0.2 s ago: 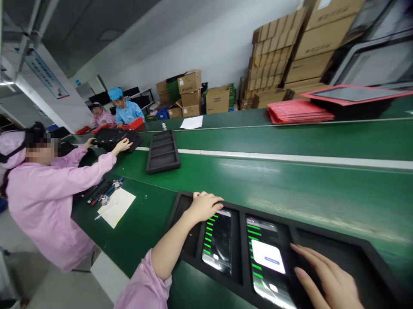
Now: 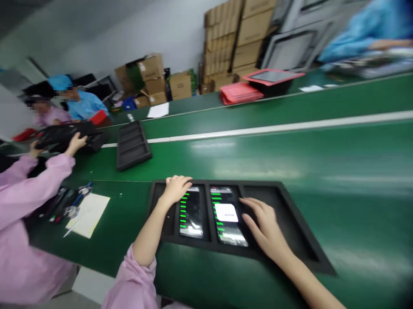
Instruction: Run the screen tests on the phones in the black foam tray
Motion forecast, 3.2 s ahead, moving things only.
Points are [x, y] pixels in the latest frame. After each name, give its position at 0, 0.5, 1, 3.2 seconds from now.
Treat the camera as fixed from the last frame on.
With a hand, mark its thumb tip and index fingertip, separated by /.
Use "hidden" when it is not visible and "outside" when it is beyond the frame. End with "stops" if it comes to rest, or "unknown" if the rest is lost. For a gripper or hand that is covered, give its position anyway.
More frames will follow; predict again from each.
left hand: [190, 183]/[192, 180] [188, 182]/[191, 179] [188, 182]/[191, 180] [117, 166]/[123, 166]
right hand: [245, 215]/[241, 202] [246, 215]/[235, 208] [256, 215]/[245, 209] [260, 205]/[259, 201]

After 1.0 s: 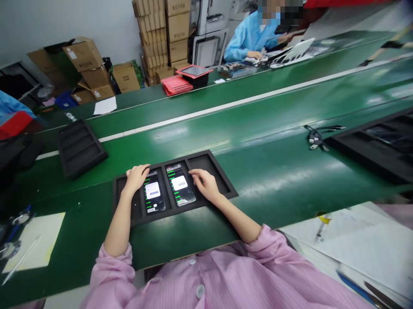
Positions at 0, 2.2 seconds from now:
left hand: [148, 169]/[150, 166] [65, 176]/[74, 175]
right hand: [195, 175]/[189, 174] [196, 168]/[196, 165]

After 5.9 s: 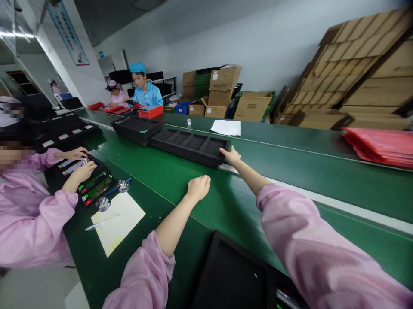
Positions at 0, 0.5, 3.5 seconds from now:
right hand: [220, 148]/[224, 148] [252, 170]/[248, 169] unknown

